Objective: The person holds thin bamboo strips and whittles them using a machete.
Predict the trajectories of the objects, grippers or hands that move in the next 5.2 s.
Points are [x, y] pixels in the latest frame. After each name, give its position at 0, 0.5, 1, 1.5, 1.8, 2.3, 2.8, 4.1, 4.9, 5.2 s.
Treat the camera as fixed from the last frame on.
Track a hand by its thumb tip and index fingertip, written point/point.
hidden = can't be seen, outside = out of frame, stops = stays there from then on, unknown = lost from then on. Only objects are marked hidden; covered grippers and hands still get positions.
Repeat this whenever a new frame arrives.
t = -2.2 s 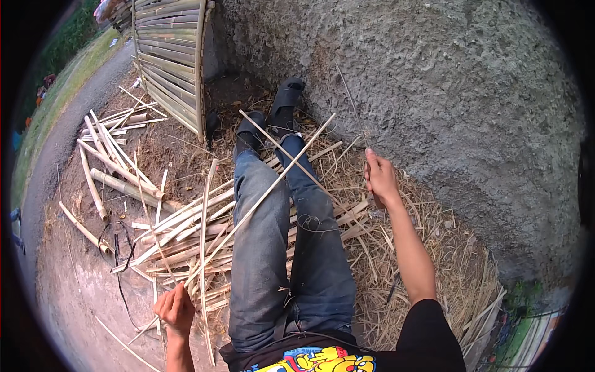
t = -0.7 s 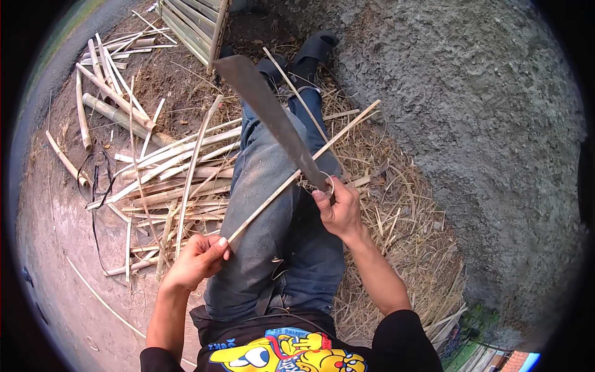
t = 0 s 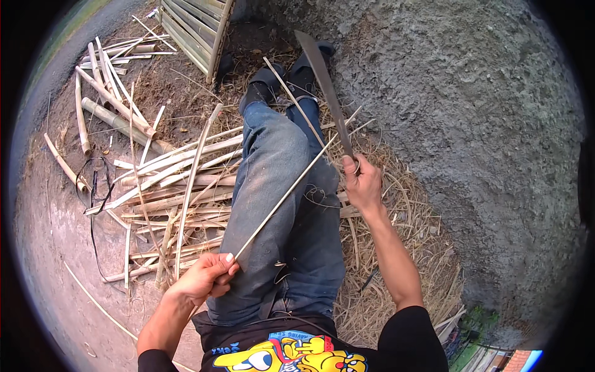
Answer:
machete with wooden handle: [335, 107] [384, 119] [243, 191] [248, 196] [329, 109] [373, 102] [391, 147] [383, 154] [359, 163] [351, 162]
long thin bamboo strip: [279, 205] [287, 206] [281, 199] [278, 193] [277, 208] [269, 197] hidden [294, 194] [303, 189] [303, 188]
left hand: [233, 253]/[231, 273] [223, 258]/[224, 282] [242, 236]/[238, 264] [237, 239]/[231, 265] [232, 247]/[227, 272] [197, 263]/[192, 284] unknown
right hand: [338, 161]/[348, 167] [384, 139]/[373, 157] [290, 226]/[305, 211] [296, 210]/[314, 197] [346, 134]/[355, 151] [375, 136]/[375, 149] [361, 183]/[364, 190] [366, 188]/[362, 188] [360, 193]/[347, 209] [358, 190]/[345, 207]

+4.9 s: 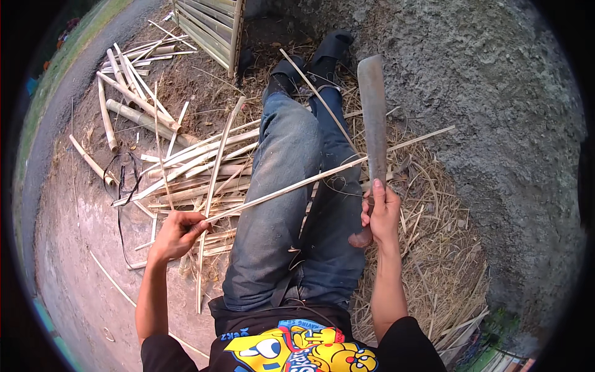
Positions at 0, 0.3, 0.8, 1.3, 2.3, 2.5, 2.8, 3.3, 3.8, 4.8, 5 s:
machete with wooden handle: [376, 149] [367, 148] [360, 150] [402, 146] [349, 163] [342, 142] [370, 142] [403, 148] [357, 160] [345, 135] [369, 142]
long thin bamboo strip: [321, 176] [321, 175] [319, 173] [320, 177] [326, 183] [337, 168] [337, 166] [337, 167] [342, 169] [221, 201] [251, 196]
left hand: [207, 220]/[208, 225] [211, 220]/[211, 224] [217, 214]/[217, 219] [208, 208]/[206, 211] [230, 206]/[227, 212] [219, 207]/[216, 214] [227, 203]/[223, 211] [222, 200]/[218, 209] [222, 207]/[218, 215] [304, 208]/[308, 197] [265, 250]/[265, 241]
right hand: [377, 179]/[364, 196] [375, 176]/[363, 194] [369, 179]/[358, 198] [399, 166]/[385, 180] [355, 188]/[342, 208] [351, 186]/[340, 206] [373, 177]/[360, 195] [386, 171]/[371, 187] [366, 183]/[353, 206] [332, 196]/[342, 194] [360, 187]/[369, 187]

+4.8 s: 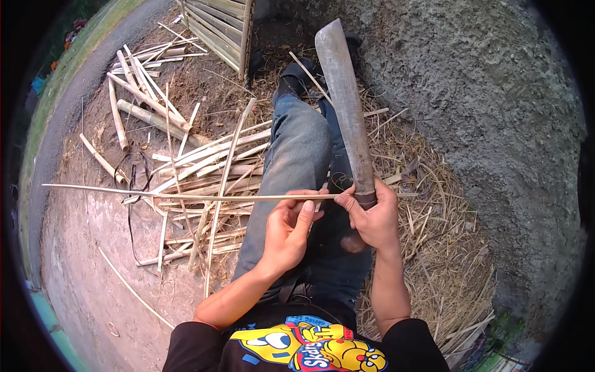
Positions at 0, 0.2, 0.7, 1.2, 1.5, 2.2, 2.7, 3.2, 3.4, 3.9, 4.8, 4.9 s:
machete with wooden handle: [353, 135] [378, 142] [415, 108] [267, 203] [267, 201] [274, 177] [272, 192] [292, 169] [305, 122] [301, 134] [272, 202] [268, 200]
long thin bamboo strip: [232, 198] [261, 194] [344, 158] [301, 145] [308, 143] [297, 153] [301, 155] [291, 155] [298, 148] [290, 141] [321, 166] [320, 163]
left hand: [313, 206]/[317, 196] [274, 245]/[274, 237] [225, 221]/[226, 227] [268, 220]/[278, 228] [274, 222]/[283, 233] [279, 216]/[289, 227] [284, 219]/[295, 226] [284, 216]/[295, 221] [286, 217]/[297, 222] [276, 212]/[289, 220] [248, 239]/[250, 249] [251, 234]/[252, 238]
right hand: [340, 194]/[350, 192] [368, 187]/[377, 187] [397, 161]/[407, 143] [303, 225]/[312, 200] [302, 223]/[329, 207] [308, 187]/[342, 178] [310, 190]/[345, 176] [332, 164]/[364, 154] [341, 165]/[372, 158] [335, 173]/[363, 171] [312, 224]/[338, 212] [307, 224]/[333, 213]

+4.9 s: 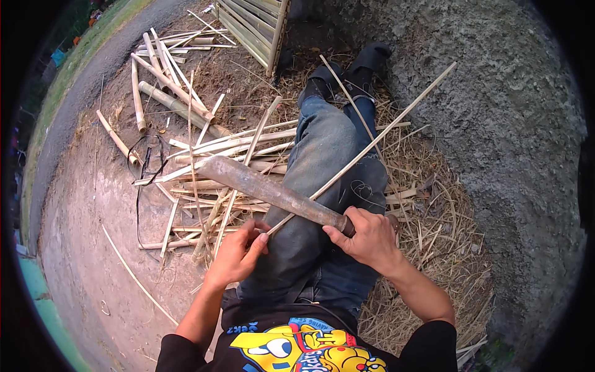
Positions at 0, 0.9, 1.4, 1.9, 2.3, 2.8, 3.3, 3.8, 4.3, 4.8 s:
machete with wooden handle: [288, 200] [285, 188] [295, 171] [280, 185] [319, 136] [407, 96] [286, 191] [286, 187] [365, 114] [360, 127]
long thin bamboo strip: [344, 169] [339, 161] [331, 159] [333, 153] [329, 158] [326, 180] [322, 186] [319, 192] [297, 202] [308, 186]
left hand: [267, 232]/[266, 236] [290, 219]/[282, 231] [292, 218]/[283, 230] [293, 214]/[284, 226] [291, 220]/[282, 231] [271, 246]/[261, 255] [267, 233]/[261, 240] [273, 232]/[268, 248] [225, 250]/[220, 263] [249, 235]/[245, 240]
right hand: [325, 229]/[351, 221] [319, 215]/[348, 206] [334, 192]/[362, 188] [319, 211]/[348, 203] [356, 171]/[379, 174] [410, 131]/[419, 149] [319, 224]/[346, 216] [332, 203]/[354, 197] [380, 154]/[389, 164] [368, 174]/[369, 188]

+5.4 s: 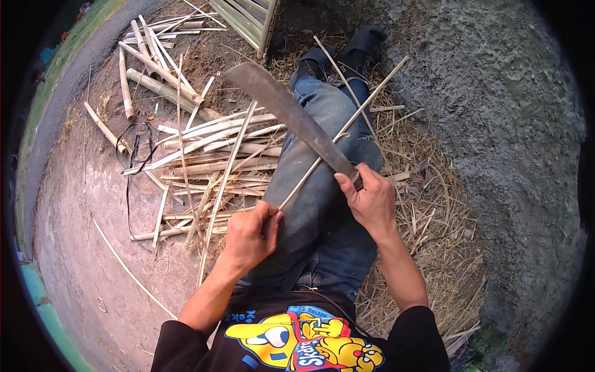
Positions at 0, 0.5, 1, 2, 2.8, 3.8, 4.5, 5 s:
machete with wooden handle: [310, 132] [290, 138] [286, 139] [310, 125] [377, 92] [374, 85] [416, 101] [409, 131]
long thin bamboo strip: [316, 165] [315, 161] [318, 166] [300, 189] [301, 177] [302, 191] [300, 209] [292, 193]
left hand: [277, 214]/[272, 214] [275, 209]/[270, 208] [275, 220]/[269, 221] [250, 244]/[245, 246] [236, 242]/[231, 245] [272, 234]/[265, 238] [261, 255]/[255, 258] [275, 212]/[265, 217]
right hand: [336, 173]/[359, 176] [325, 175]/[352, 170] [326, 180]/[350, 175] [340, 165]/[363, 163] [394, 133]/[389, 156] [376, 124]/[382, 139] [410, 115]/[404, 133] [407, 166]/[385, 176]

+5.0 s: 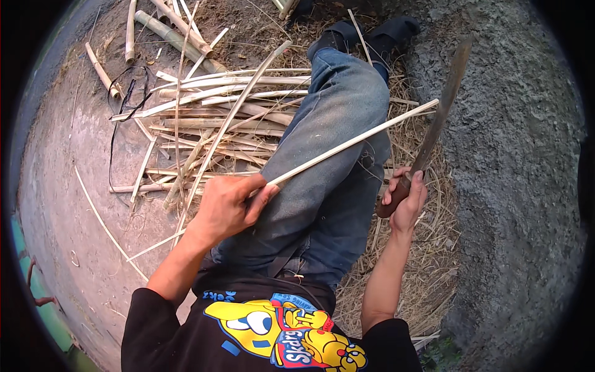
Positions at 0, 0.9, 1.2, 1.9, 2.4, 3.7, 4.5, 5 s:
machete with wooden handle: [432, 135] [349, 124] [390, 114] [340, 128] [389, 119] [389, 129] [400, 141] [355, 132]
long thin bamboo strip: [297, 170] [293, 175] [293, 175] [294, 173] [295, 174] [271, 172] [295, 165] [303, 165]
left hand: [275, 189]/[261, 192] [290, 180]/[282, 178] [288, 181]/[283, 177] [287, 179]/[279, 179] [286, 180]/[283, 177] [198, 199]/[195, 191] [237, 178]/[234, 174] [244, 175]/[243, 171]
right hand: [422, 169]/[395, 172] [355, 163]/[343, 184] [381, 147]/[363, 168] [355, 173]/[344, 193] [376, 158]/[360, 178] [386, 163]/[369, 182] [385, 170]/[365, 187] [363, 176]/[345, 194]

